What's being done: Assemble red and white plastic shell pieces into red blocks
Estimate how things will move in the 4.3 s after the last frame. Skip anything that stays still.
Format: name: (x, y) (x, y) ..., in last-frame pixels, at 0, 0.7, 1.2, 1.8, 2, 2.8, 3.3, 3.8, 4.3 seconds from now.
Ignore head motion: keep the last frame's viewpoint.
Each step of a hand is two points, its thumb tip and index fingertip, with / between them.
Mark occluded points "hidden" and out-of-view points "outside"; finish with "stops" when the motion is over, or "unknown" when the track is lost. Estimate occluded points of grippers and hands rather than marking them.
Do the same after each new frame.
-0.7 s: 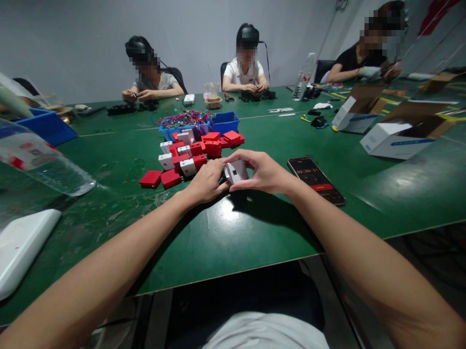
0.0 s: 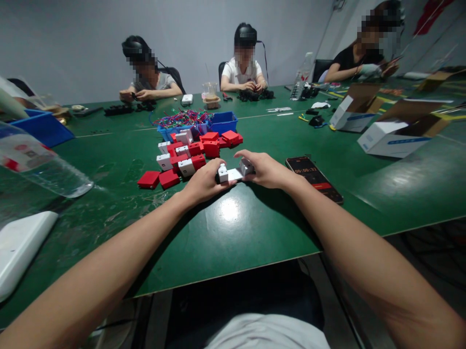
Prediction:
left hand: (235, 182)/(227, 168) (241, 191)/(223, 189) (237, 190)/(226, 187) (238, 189)/(230, 184) (238, 188)/(229, 186) (219, 168)/(214, 155) (223, 174)/(217, 158) (223, 174)/(214, 161) (213, 162)/(202, 152)
right hand: (246, 179)/(233, 160) (241, 167)/(235, 158) (241, 161)/(238, 155) (239, 161)/(234, 153) (241, 163)/(235, 155) (243, 164)/(237, 158) (241, 166)/(236, 159) stops

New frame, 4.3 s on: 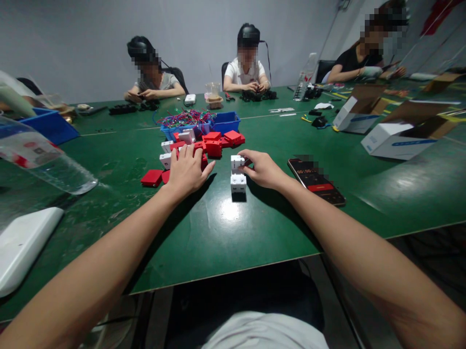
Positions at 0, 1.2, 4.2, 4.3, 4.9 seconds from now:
left hand: (215, 162)/(204, 151) (239, 194)/(234, 155) unknown
right hand: (241, 168)/(235, 162) (237, 166)/(233, 162) (215, 208)/(254, 224) (216, 165)/(232, 177) (212, 147)/(216, 145)

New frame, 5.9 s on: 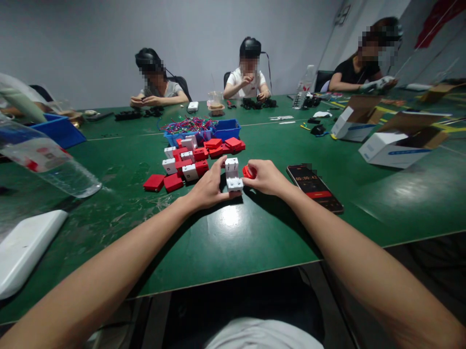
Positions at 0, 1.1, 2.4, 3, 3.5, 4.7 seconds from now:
red plastic block: (248, 173) (242, 169) (241, 161) (243, 163) stops
right hand: (243, 178)/(253, 176) (230, 177)/(240, 165) (234, 170)/(234, 152) (237, 173)/(239, 154) (242, 172)/(241, 152) (247, 167)/(245, 158)

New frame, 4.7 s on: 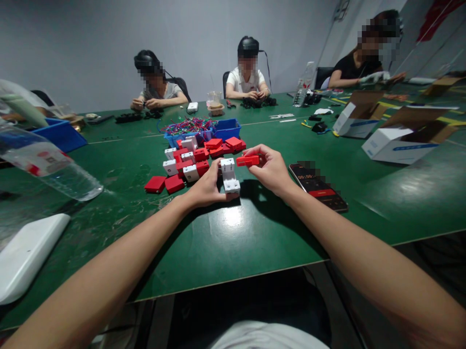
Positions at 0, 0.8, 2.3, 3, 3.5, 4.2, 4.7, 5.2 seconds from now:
red plastic block: (248, 161) (247, 162) (232, 169) stops
right hand: (248, 167)/(247, 157) (241, 158)/(249, 158) (234, 161)/(242, 172) (232, 162)/(242, 178) (234, 161)/(237, 178) stops

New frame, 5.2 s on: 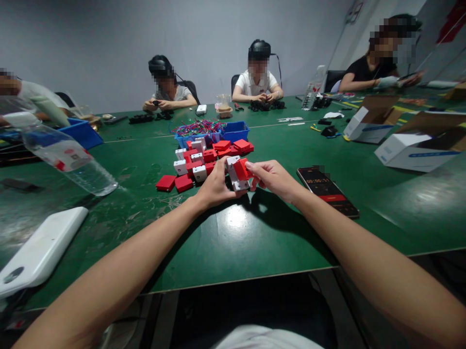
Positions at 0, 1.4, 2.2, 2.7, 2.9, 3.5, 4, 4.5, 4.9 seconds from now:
right hand: (242, 163)/(248, 182) (241, 164)/(247, 180) (242, 164)/(249, 180) (242, 164)/(250, 172) (243, 163)/(249, 167) (245, 164)/(242, 162) (245, 164)/(238, 163) (247, 164)/(243, 164) (247, 162)/(242, 164)

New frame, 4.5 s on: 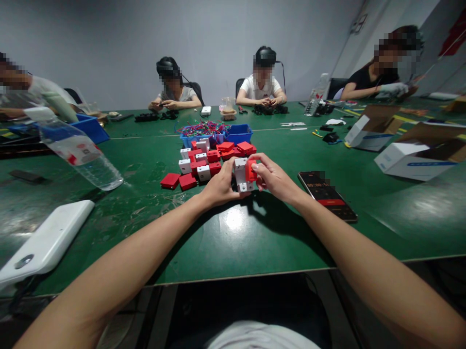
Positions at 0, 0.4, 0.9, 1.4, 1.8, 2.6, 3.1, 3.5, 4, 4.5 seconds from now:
white U-shaped plastic base: (242, 176) (243, 177) (243, 178) (244, 177) (244, 177) (244, 181) (246, 185) stops
left hand: (249, 195)/(242, 158) (249, 195)/(243, 159) (249, 195)/(242, 159) (249, 195)/(242, 158) (248, 196)/(242, 158) (249, 200)/(245, 168) (252, 203)/(247, 174) stops
right hand: (251, 165)/(247, 165) (252, 163)/(246, 165) (249, 166)/(247, 161) (244, 171)/(244, 160) (241, 192)/(243, 154) (243, 200)/(242, 163) (260, 157)/(248, 158) (249, 169)/(244, 159) (246, 162)/(240, 148) (249, 161)/(242, 152)

